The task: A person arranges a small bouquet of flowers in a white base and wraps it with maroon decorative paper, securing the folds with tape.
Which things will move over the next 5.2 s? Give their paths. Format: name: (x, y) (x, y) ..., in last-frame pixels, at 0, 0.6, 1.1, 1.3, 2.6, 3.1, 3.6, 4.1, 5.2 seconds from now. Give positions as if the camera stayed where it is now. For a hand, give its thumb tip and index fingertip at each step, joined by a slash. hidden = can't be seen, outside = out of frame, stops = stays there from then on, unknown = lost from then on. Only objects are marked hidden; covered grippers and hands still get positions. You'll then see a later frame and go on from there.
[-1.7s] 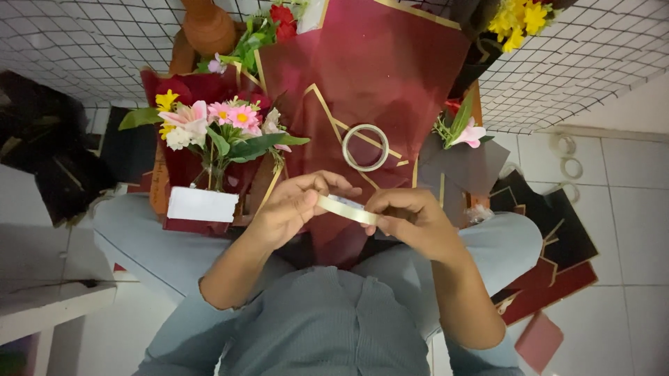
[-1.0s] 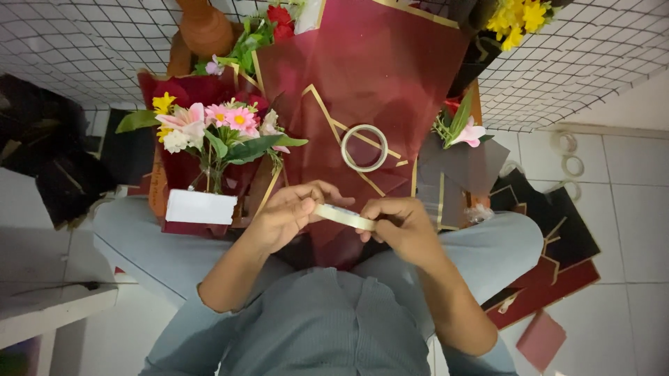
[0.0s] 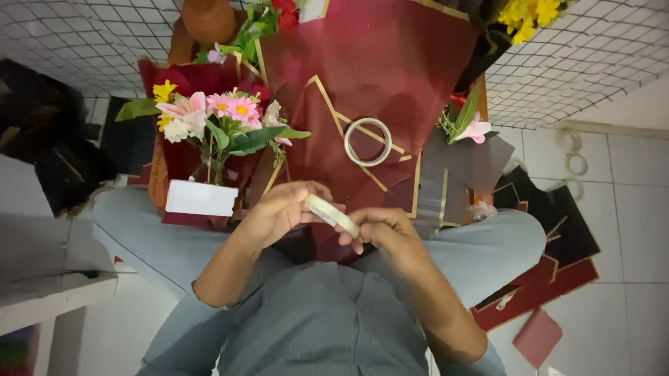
clear tape roll: (332, 215) (340, 191) (355, 205) (353, 206) (348, 204) (347, 209) (342, 220) (341, 253) (334, 244)
black-handled scissors: hidden hidden hidden hidden hidden hidden hidden (433, 195) (450, 197)
left hand: (301, 188)/(319, 202) (357, 220)/(352, 166) (357, 228)/(353, 183) (356, 223)/(355, 185) (348, 206)/(360, 183) (358, 223)/(361, 187) (353, 228)/(352, 180) (360, 252)/(364, 209) (343, 226)/(351, 191)
right hand: (361, 232)/(345, 228) (357, 206)/(362, 163) (363, 200)/(360, 197) (365, 196)/(361, 199) (345, 215)/(348, 226) (346, 206)/(345, 220) (375, 205)/(367, 212) (419, 192)/(418, 188) (459, 207)/(456, 201)

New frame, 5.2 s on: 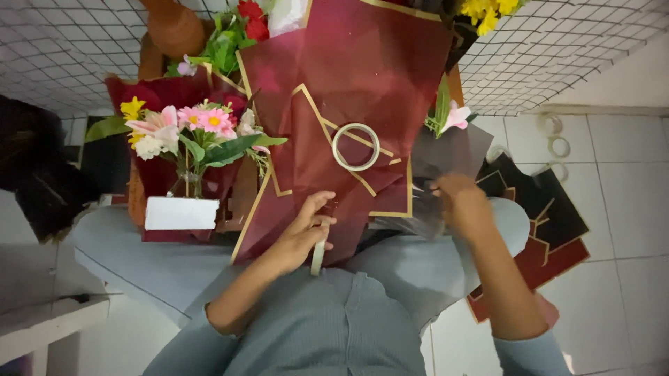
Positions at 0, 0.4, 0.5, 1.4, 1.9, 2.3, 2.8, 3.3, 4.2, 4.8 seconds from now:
clear tape roll: (319, 249) (322, 247) (323, 247) (327, 253) (329, 256) (329, 253) (325, 256) (354, 240) (404, 196) (413, 197)
black-handled scissors: (431, 191) (434, 195) (434, 195) (412, 245) (385, 247) (398, 245) (430, 190) (423, 187) stops
left hand: (326, 229)/(332, 195) (330, 235)/(337, 195) (332, 236)/(338, 193) (334, 246)/(347, 200) (337, 251)/(353, 211) (337, 254)/(349, 205) (340, 250)/(343, 188) (363, 247)/(340, 157) (340, 206)/(310, 156) (333, 210)/(312, 161)
right hand: (442, 201)/(438, 194) (441, 207)/(445, 195) (439, 208)/(445, 193) (439, 270)/(434, 241) (411, 267)/(411, 253) (419, 256)/(421, 244) (438, 203)/(441, 201) (371, 228)/(366, 216) (443, 170)/(438, 187) (396, 216)/(404, 187)

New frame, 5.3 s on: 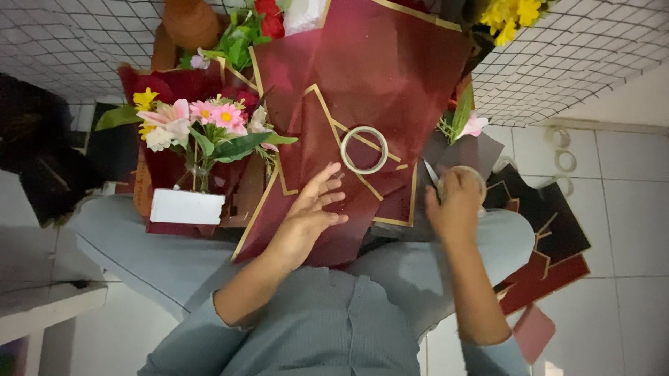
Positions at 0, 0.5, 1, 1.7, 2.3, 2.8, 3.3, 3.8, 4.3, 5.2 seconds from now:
white tape roll: (364, 150) (364, 150) (364, 150) (364, 150) (361, 154) (393, 157) (423, 175) stops
folded maroon wrapping paper: (344, 179) (344, 179) (344, 179) (344, 179) (344, 179) (328, 176) (330, 179) (326, 177) (330, 174) (318, 195)
left hand: (338, 217)/(334, 166) (332, 202)/(345, 167) (332, 205)/(349, 170) (352, 205)/(357, 175) (351, 213)/(338, 171) (356, 222)/(351, 195) (359, 226)/(358, 202) (358, 226)/(357, 204) (361, 206)/(353, 178) (311, 266)/(320, 230)
right hand: (425, 189)/(436, 175) (346, 184)/(351, 176) (351, 181)/(353, 169) (369, 192)/(359, 190) (365, 183)/(376, 150) (389, 182)/(401, 145) (371, 189)/(376, 142) (357, 178)/(369, 128) (363, 191)/(356, 172) (298, 210)/(283, 174)

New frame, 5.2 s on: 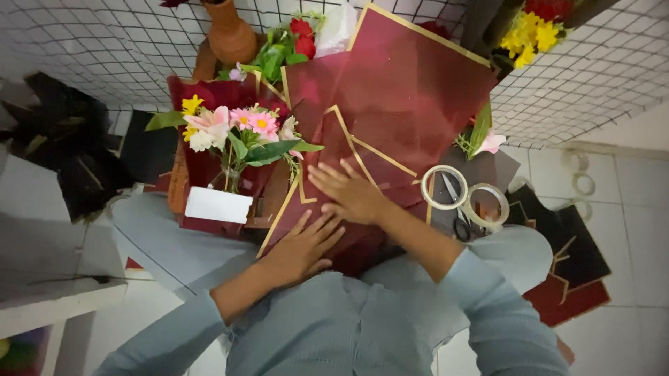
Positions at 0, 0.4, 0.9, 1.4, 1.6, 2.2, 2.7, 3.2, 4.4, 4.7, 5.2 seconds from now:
folded maroon wrapping paper: (353, 193) (350, 194) (353, 182) (357, 190) (358, 187) (371, 202) (376, 182) (395, 194) (552, 229) (572, 236) (389, 190)
flat maroon gold-edged paper sheet: (324, 102) (324, 102) (324, 102) (324, 102) (353, 98) (372, 114) (354, 121) (355, 144) (383, 127) (372, 131) (341, 134)
left hand: (332, 266)/(343, 232) (321, 269)/(336, 240) (318, 242)/(331, 226) (318, 229)/(330, 220) (320, 223)/(322, 201) (326, 213)/(336, 190) (354, 222)/(356, 222) (316, 207)/(322, 200) (327, 166)/(323, 158) (331, 184)/(306, 151) (338, 192)/(341, 193)
right hand: (323, 211)/(310, 176) (309, 155)/(309, 119) (331, 229)/(322, 194) (382, 177)/(391, 164) (379, 177)/(401, 143) (391, 172)/(395, 160) (344, 202)/(365, 213) (417, 197)/(420, 207) (608, 234)/(594, 238) (629, 232)/(624, 222) (355, 191)/(366, 189)

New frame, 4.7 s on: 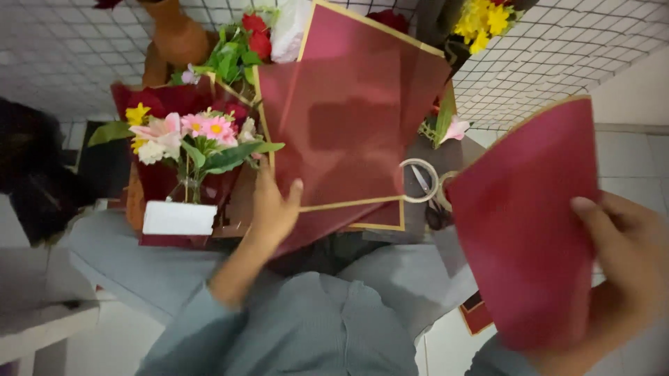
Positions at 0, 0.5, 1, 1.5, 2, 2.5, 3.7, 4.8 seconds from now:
folded maroon wrapping paper: (528, 219) (349, 190) (348, 193) (352, 188) (350, 184) (353, 183) (366, 171) (345, 84)
flat maroon gold-edged paper sheet: (334, 131) (304, 137) stops
flower bouquet in white base: (186, 160) (186, 160) (186, 160) (196, 160) (195, 165) (164, 165) (306, 151) (305, 151)
left hand: (297, 188)/(269, 158) (306, 196)/(311, 195) (321, 217)/(313, 203) (325, 207)/(320, 194) (325, 212)/(325, 195) (327, 216)/(326, 195) (277, 198)/(266, 179) (285, 182)/(276, 165)
right hand: (581, 209)/(577, 200) (320, 194)/(333, 191) (337, 188)/(351, 151) (212, 228)/(243, 205) (197, 227)/(235, 206) (158, 219)/(186, 220) (319, 220)/(327, 195) (307, 208)/(333, 182)

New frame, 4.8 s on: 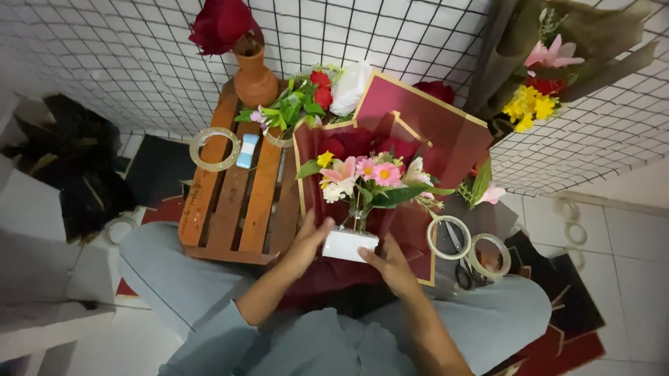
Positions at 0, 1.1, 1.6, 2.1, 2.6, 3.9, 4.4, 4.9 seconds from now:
folded maroon wrapping paper: (402, 141) (393, 156) (391, 156) (402, 123) (323, 196) (413, 118) (413, 123) (406, 113)
flower bouquet in white base: (360, 194) (357, 210) (361, 210) (360, 206) (395, 182) (366, 209) (360, 208) (354, 204)
left hand: (336, 219)/(324, 201) (344, 265)/(325, 222) (311, 219)/(322, 205) (297, 190)/(312, 185) (320, 211)/(330, 200) (286, 157)/(330, 151) (280, 159)/(318, 158) (291, 160)/(323, 168)
right hand: (350, 247)/(373, 225) (356, 245)/(373, 234) (356, 269)/(374, 241) (362, 273)/(382, 229) (419, 229)/(403, 224) (374, 280)/(402, 223) (367, 274)/(367, 237) (354, 271)/(365, 233)

